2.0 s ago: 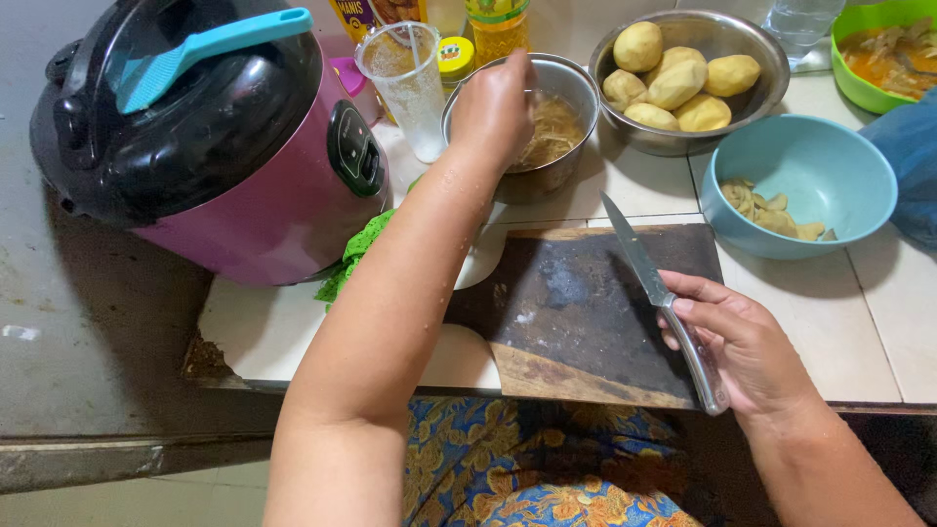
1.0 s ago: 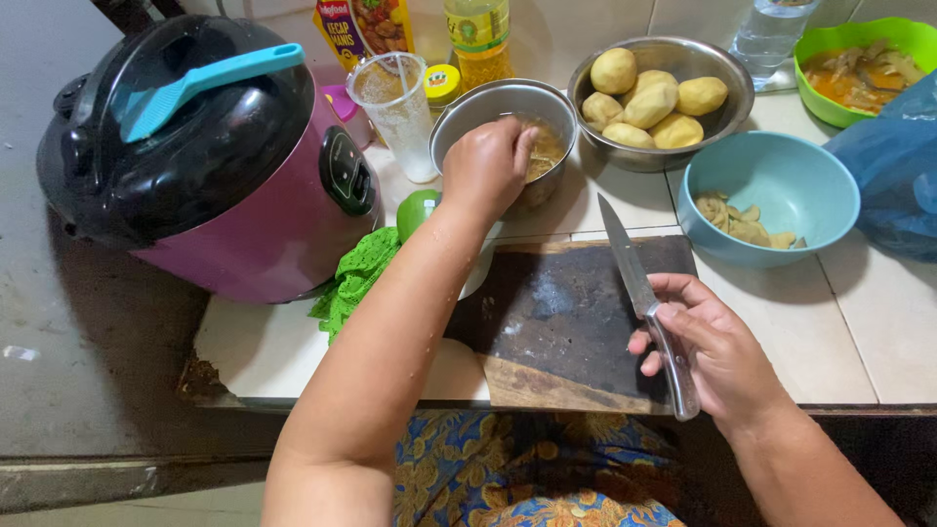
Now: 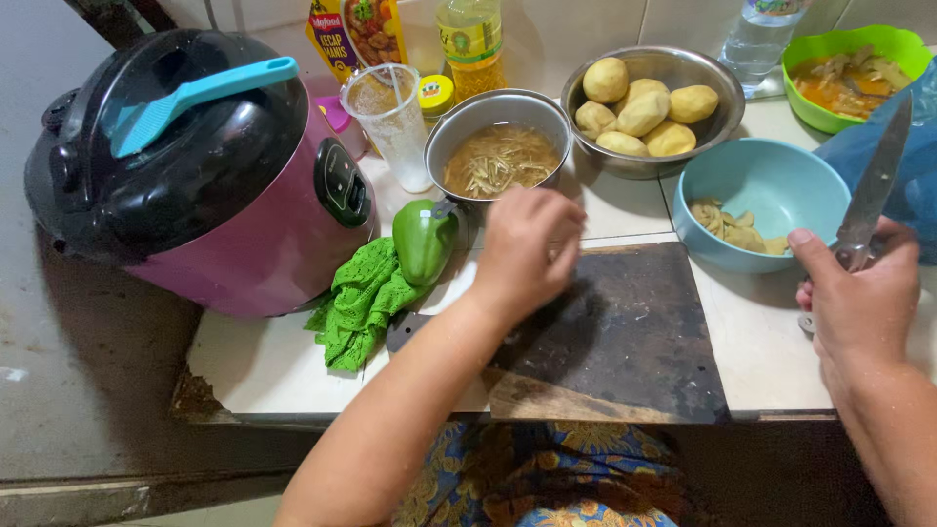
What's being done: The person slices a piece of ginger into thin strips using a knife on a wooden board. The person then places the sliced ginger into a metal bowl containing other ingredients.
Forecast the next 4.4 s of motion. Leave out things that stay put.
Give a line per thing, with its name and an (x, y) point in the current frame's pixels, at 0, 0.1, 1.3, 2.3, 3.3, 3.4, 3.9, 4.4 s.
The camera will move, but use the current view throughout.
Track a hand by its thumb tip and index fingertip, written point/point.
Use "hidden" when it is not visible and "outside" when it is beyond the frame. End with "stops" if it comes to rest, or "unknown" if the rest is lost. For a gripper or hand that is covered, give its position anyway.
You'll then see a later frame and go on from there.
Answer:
steel kitchen knife: (859, 227) (851, 222) (833, 227) (757, 221) (766, 221) (770, 219) (851, 212) (894, 233)
light blue plastic bowl: (763, 203) (761, 204) (693, 236) (634, 239) (640, 238) (644, 236) (714, 222) (767, 212)
pile of ginger slices: (728, 225) (728, 225) (728, 225) (636, 269) (626, 275) (630, 276) (650, 207) (576, 289)
left hand: (575, 238)/(574, 224) (598, 271)/(594, 252) (636, 242)/(652, 219) (633, 256)/(636, 240) (608, 253)/(619, 235) (609, 252)/(625, 233) (670, 228)/(658, 191) (584, 301)/(578, 274)
right hand: (793, 240)/(855, 230) (792, 233)/(860, 225) (753, 265)/(782, 209) (694, 260)/(709, 212) (701, 260)/(718, 213) (704, 259)/(721, 212) (770, 249)/(809, 209) (815, 253)/(857, 222)

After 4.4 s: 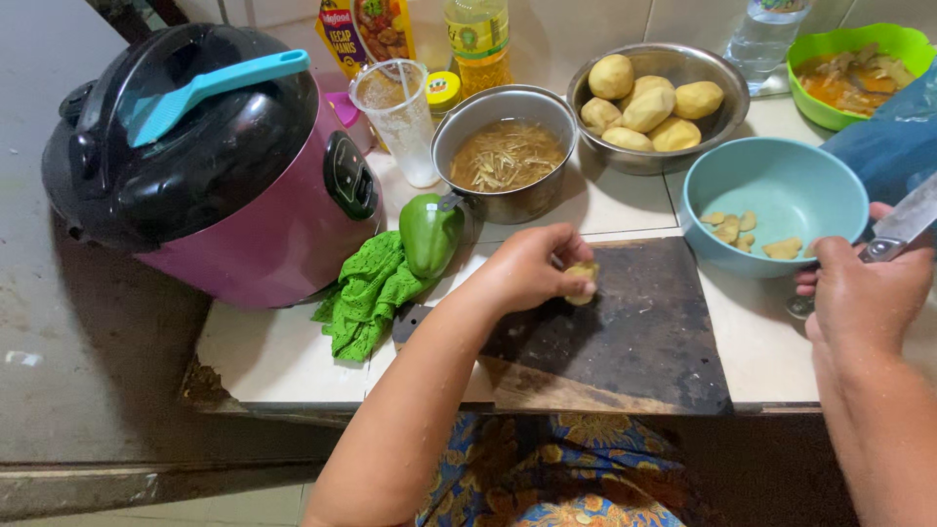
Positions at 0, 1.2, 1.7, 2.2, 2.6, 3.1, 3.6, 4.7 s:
steel kitchen knife: (900, 227) (651, 294) (651, 296) (651, 295) (649, 294) (648, 296) (609, 351) (624, 345)
light blue plastic bowl: (773, 205) (754, 204) stops
pile of ginger slices: (581, 278) (528, 294) (525, 283) (511, 274) stops
small stack of ginger slices: hidden hidden hidden (543, 310) (544, 313) (547, 315) (518, 300) (536, 304)
left hand: (589, 290)/(584, 264) (553, 315)/(536, 291) (541, 311)/(539, 300) (524, 312)/(525, 296) (545, 324)/(542, 294) (544, 331)/(533, 316) (511, 314)/(503, 305) (532, 314)/(527, 302)
right hand: (821, 246)/(863, 216) (650, 320)/(646, 294) (650, 324)/(644, 299) (649, 323)/(644, 296) (649, 321)/(644, 295) (647, 325)/(643, 297) (619, 377)/(608, 340) (627, 369)/(613, 334)

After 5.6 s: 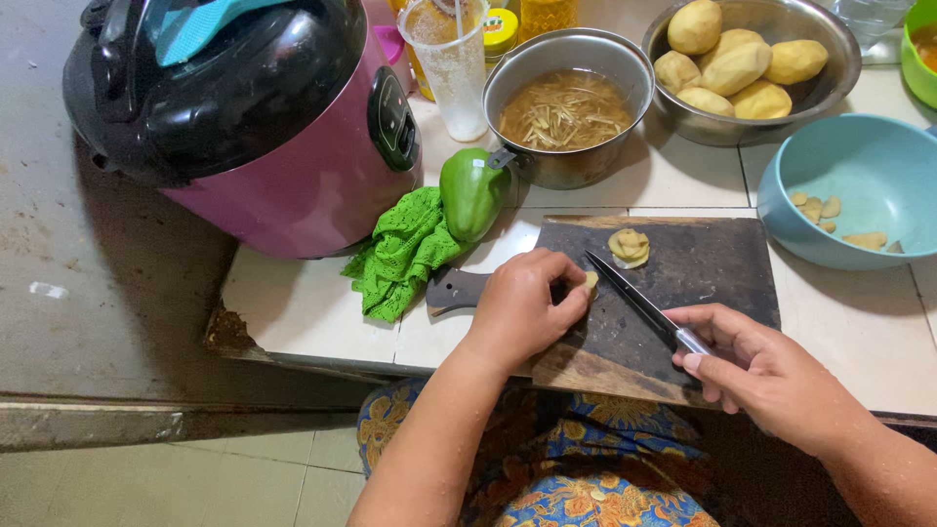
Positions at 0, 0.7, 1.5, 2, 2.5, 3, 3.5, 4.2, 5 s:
steel kitchen knife: (675, 334) (700, 355) (689, 354) (678, 324) (702, 323) (666, 315) (653, 323) (648, 330) (642, 333)
small stack of ginger slices: (589, 281) (582, 281) (578, 274) (581, 256) (580, 260) stops
left hand: (584, 291)/(573, 283) (569, 286)/(562, 271) (581, 297)/(578, 282) (584, 266)/(574, 254) (583, 269)/(574, 255) (571, 278)/(567, 258) (569, 277)/(566, 261) (573, 274)/(573, 263) (576, 278)/(576, 269)
right hand: (683, 356)/(667, 319) (726, 370)/(699, 335) (712, 360)/(684, 332) (696, 335)/(670, 307) (723, 340)/(696, 302) (674, 344)/(659, 299) (660, 353)/(641, 300) (653, 357)/(638, 309) (642, 362)/(630, 313)

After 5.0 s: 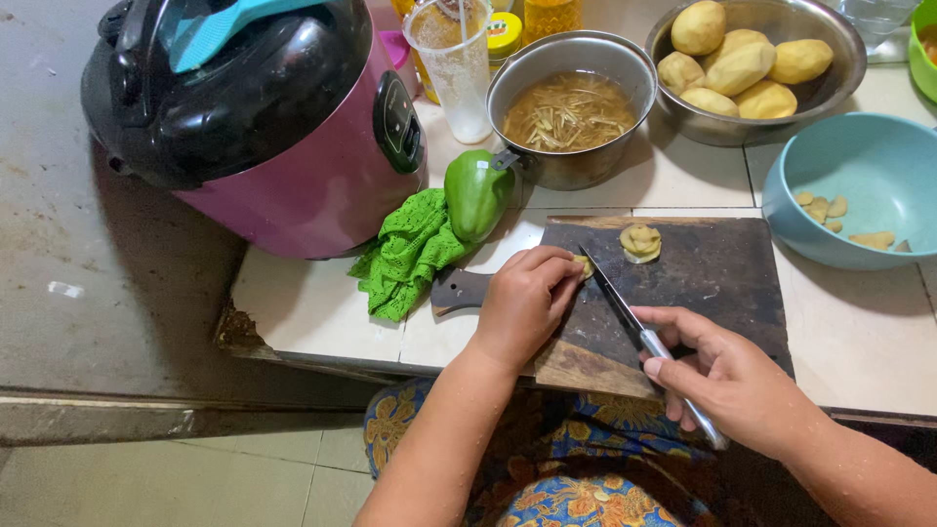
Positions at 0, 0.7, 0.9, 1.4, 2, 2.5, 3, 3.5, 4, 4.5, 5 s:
steel kitchen knife: (644, 334) (644, 337) (651, 331) (649, 329) (640, 324) (646, 322) (632, 315) (647, 323) (642, 328) stops
right hand: (644, 363)/(632, 313) (645, 362)/(633, 313) (657, 346)/(643, 304) (653, 351)/(633, 303) (640, 342)/(621, 296) (648, 341)/(627, 296) (634, 331)/(613, 287) (649, 338)/(628, 295) (642, 344)/(619, 301) stops

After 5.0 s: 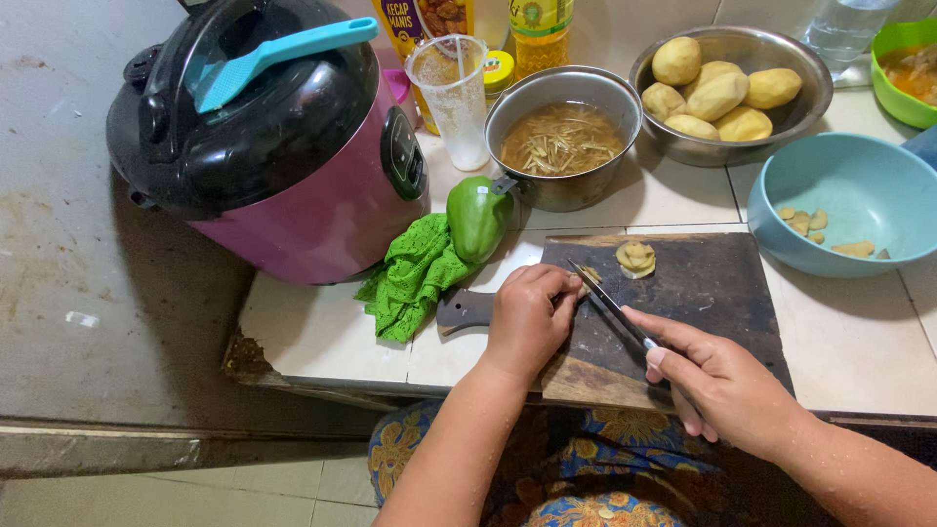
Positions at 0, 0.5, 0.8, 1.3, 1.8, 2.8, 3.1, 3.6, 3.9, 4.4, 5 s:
steel kitchen knife: (644, 340) (636, 336) (640, 339) (639, 335) (627, 326) (640, 337) (631, 331) (646, 337) (642, 344) (628, 329) (645, 343)
right hand: (647, 355)/(627, 309) (637, 352)/(616, 309) (643, 354)/(621, 313) (644, 350)/(621, 309) (632, 339)/(609, 301) (646, 352)/(621, 311) (636, 344)/(613, 305) (648, 354)/(627, 313) (645, 359)/(624, 317) (634, 341)/(611, 303) (650, 355)/(626, 315)

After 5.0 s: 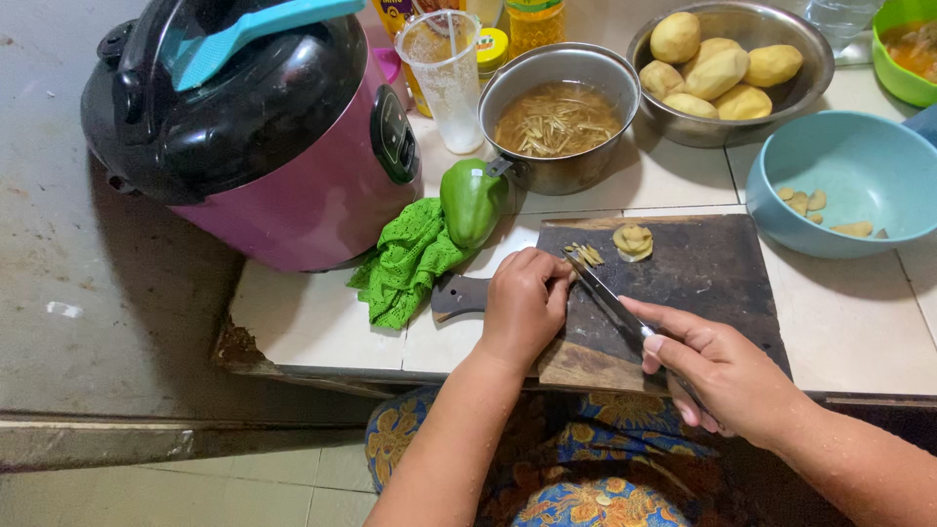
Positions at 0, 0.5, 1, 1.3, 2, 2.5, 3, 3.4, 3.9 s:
steel kitchen knife: (641, 328) (625, 316) (643, 326) (640, 329) (633, 328) (647, 338) (637, 333) (657, 346) (670, 288)
right hand: (647, 341)/(623, 300) (633, 327)/(608, 290) (648, 338)/(625, 298) (644, 339)/(620, 299) (641, 337)/(612, 300) (652, 347)/(626, 307) (642, 345)/(616, 304) (666, 354)/(642, 318) (662, 311)/(650, 261)

